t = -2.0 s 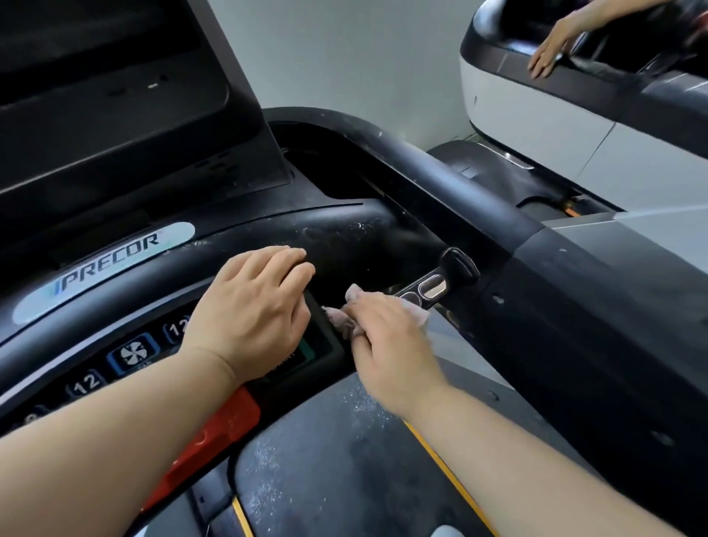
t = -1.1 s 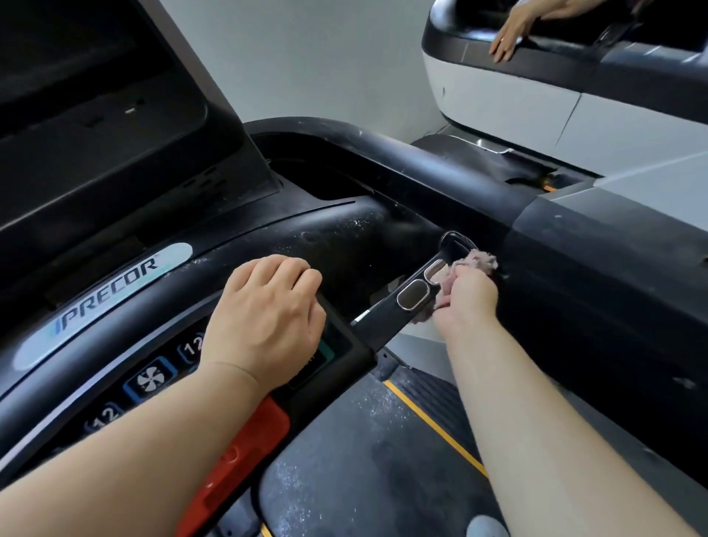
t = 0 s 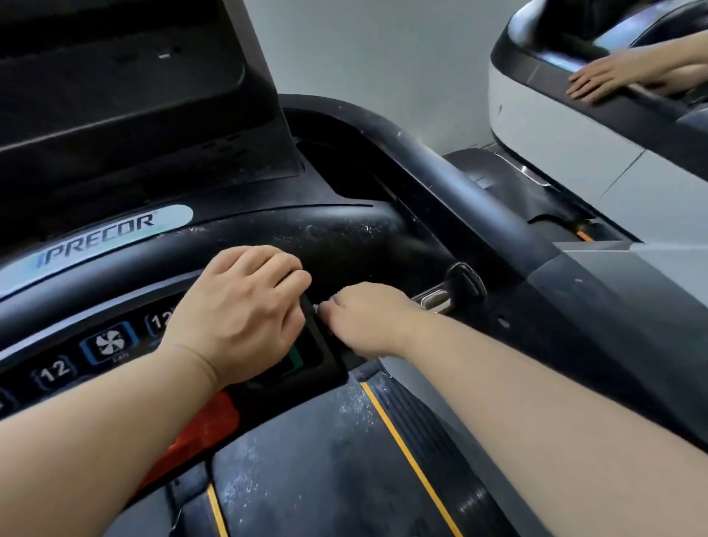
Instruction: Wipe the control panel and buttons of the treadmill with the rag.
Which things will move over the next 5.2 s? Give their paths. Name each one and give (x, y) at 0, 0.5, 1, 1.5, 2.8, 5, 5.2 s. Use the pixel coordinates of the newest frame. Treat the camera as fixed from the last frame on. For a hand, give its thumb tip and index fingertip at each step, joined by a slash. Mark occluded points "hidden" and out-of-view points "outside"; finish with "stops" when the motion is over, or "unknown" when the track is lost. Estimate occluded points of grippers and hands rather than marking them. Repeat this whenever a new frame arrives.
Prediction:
pink and grey striped rag: (397, 334) (435, 358) (376, 368) (397, 405) outside outside outside
left hand: (294, 296)/(294, 285) (294, 295)/(297, 279) (296, 297)/(300, 282) (378, 366)/(425, 339) outside outside outside
right hand: (320, 301)/(342, 328) (448, 350)/(439, 340) (399, 342)/(407, 361) (406, 356)/(373, 346) outside outside outside

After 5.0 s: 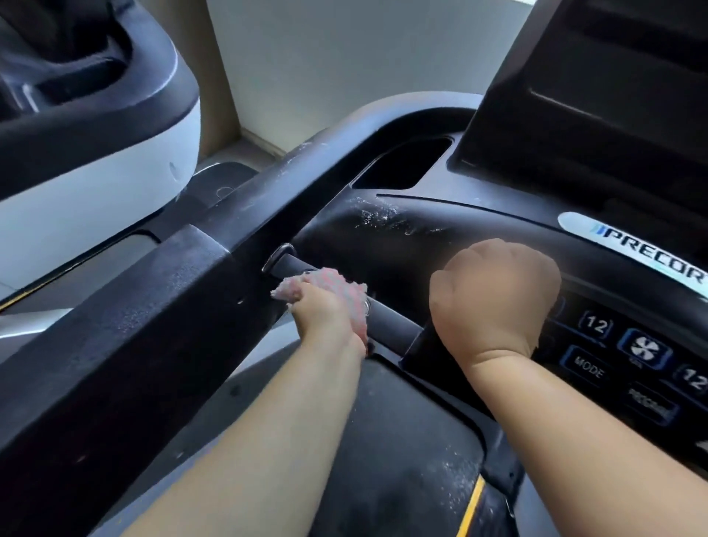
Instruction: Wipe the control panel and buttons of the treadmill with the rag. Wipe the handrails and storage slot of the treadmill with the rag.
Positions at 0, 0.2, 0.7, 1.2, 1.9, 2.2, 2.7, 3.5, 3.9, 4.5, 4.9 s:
pink and grey striped rag: (332, 295) (399, 364) (425, 318) (369, 294) (293, 262) (294, 318) (390, 355) (320, 260) (540, 237) outside outside
left hand: (308, 289)/(317, 294) (374, 345)/(383, 344) (421, 301)/(411, 321) (409, 287)/(374, 308) (303, 252)/(304, 254) (269, 295)/(282, 292) (351, 318)/(405, 323) (301, 252)/(305, 254) (553, 221)/(579, 217) outside outside
right hand: (454, 270)/(450, 278) (456, 270)/(453, 278) (463, 264)/(459, 274) (462, 264)/(459, 276) (461, 268)/(458, 276) (459, 268)/(455, 277) (458, 268)/(455, 276) (452, 273)/(449, 278) (572, 261)/(599, 227) outside outside

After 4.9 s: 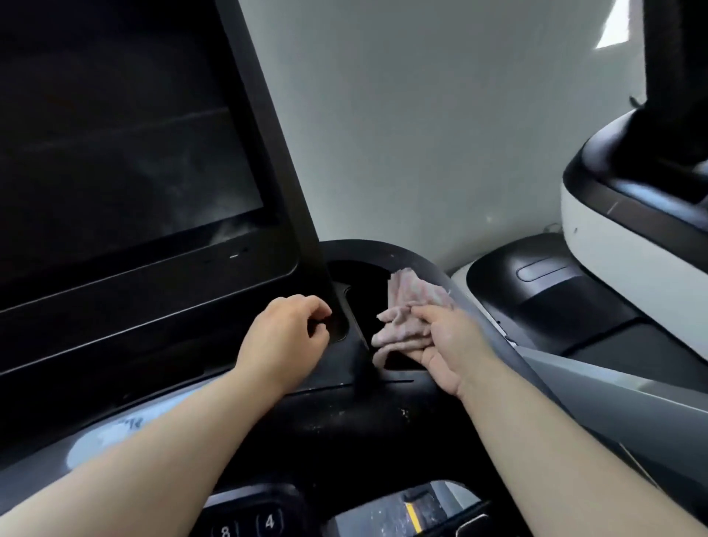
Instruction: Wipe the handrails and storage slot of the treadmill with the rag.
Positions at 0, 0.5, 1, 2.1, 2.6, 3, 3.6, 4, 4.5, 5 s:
pink and grey striped rag: (409, 314) (341, 282) (345, 271) (407, 428) (418, 389) (416, 366) (398, 383) (373, 317) (358, 272) (409, 306)
left hand: (321, 320)/(329, 308) (306, 340)/(318, 340) (313, 343)/(316, 341) (317, 360)/(338, 354) (321, 362)/(342, 357) (316, 364)/(339, 364) (318, 363)/(336, 366) (312, 342)/(321, 348) (316, 343)/(316, 346) (327, 353)/(322, 355)
right hand: (411, 314)/(400, 307) (338, 291)/(328, 267) (351, 275)/(334, 261) (403, 408)/(406, 416) (405, 387)/(437, 365) (400, 367)/(395, 347) (408, 402)/(393, 365) (382, 334)/(370, 323) (355, 287)/(352, 281) (408, 314)/(401, 307)

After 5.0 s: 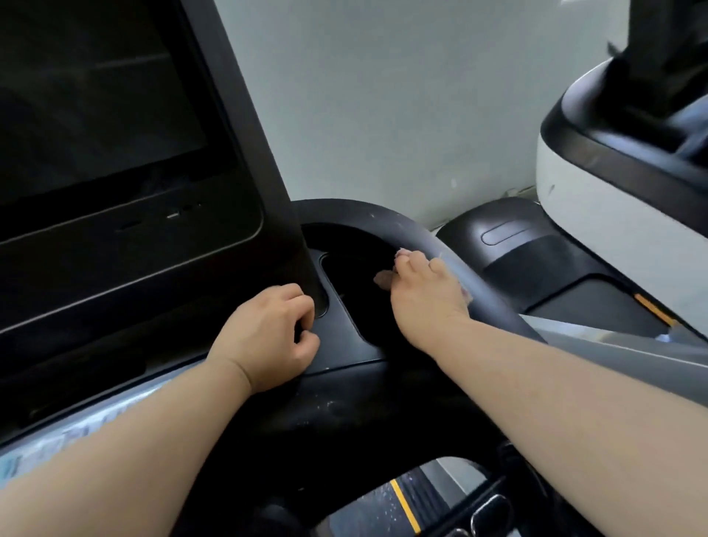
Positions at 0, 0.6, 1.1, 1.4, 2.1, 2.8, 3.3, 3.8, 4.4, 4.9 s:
pink and grey striped rag: (396, 272) (448, 346) (424, 322) (451, 367) (338, 406) (417, 422) (370, 387) (318, 329) (328, 363) (289, 405)
left hand: (307, 333)/(301, 336) (310, 327)/(305, 336) (311, 330)/(304, 337) (312, 329)/(307, 337) (291, 367)/(317, 356) (298, 381)/(318, 363) (229, 339)/(259, 347) (128, 352)/(154, 364) (334, 402)/(350, 336) (279, 437)/(337, 402)
right hand: (396, 282)/(386, 274) (453, 396)/(444, 347) (425, 365)/(417, 318) (453, 417)/(447, 344) (351, 428)/(355, 369) (438, 419)/(437, 392) (376, 362)/(369, 337) (311, 332)/(340, 305) (409, 363)/(381, 344) (465, 427)/(439, 409)

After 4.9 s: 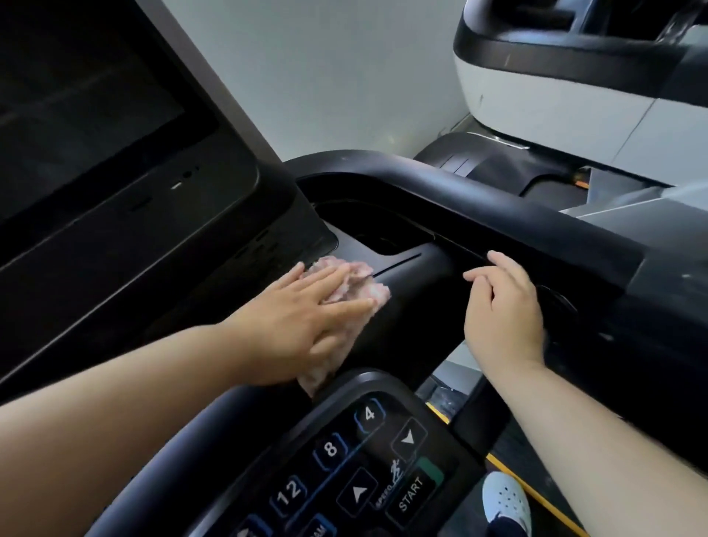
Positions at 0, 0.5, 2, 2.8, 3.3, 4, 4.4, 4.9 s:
pink and grey striped rag: (343, 310) (372, 324) (332, 297) (249, 334) (197, 396) (269, 341) outside (185, 388)
left hand: (347, 335)/(381, 295) (351, 352)/(373, 354) (359, 321)/(341, 259) (282, 354)/(245, 281) (219, 427)/(183, 332) (303, 382)/(283, 303) outside/(93, 464) (215, 418)/(189, 327)
right hand: (488, 278)/(462, 278) (489, 284)/(464, 285) (376, 294)/(355, 267) (305, 310)/(302, 279) (306, 309)/(299, 281) (321, 311)/(301, 274) (297, 324)/(293, 282) (234, 371)/(224, 327)

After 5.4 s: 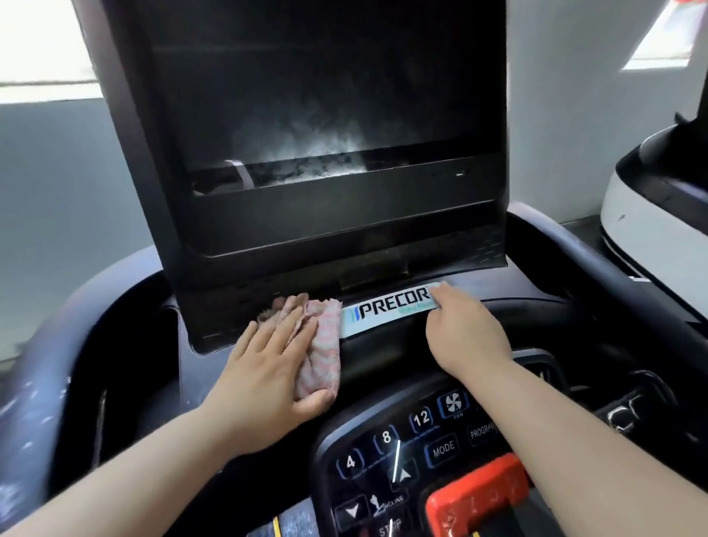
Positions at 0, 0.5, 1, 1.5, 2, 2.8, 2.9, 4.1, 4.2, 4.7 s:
pink and grey striped rag: (312, 347) (344, 322) (274, 354) (264, 386) (317, 353) (209, 427) (169, 458) (121, 514) (120, 528) (162, 442)
left hand: (336, 389)/(319, 308) (371, 356)/(337, 278) (310, 402)/(276, 303) (288, 458)/(260, 358) (333, 408)/(309, 310) (234, 483)/(188, 382) (208, 508)/(147, 413) outside/(103, 488) outside/(101, 497) (206, 450)/(189, 409)
right hand: (442, 304)/(432, 285) (400, 317)/(389, 284) (396, 318)/(380, 289) (397, 319)/(381, 290) (388, 326)/(379, 296) (294, 374)/(297, 353) (273, 386)/(275, 347) (247, 405)/(253, 344) (246, 406)/(252, 345) (243, 412)/(245, 345)

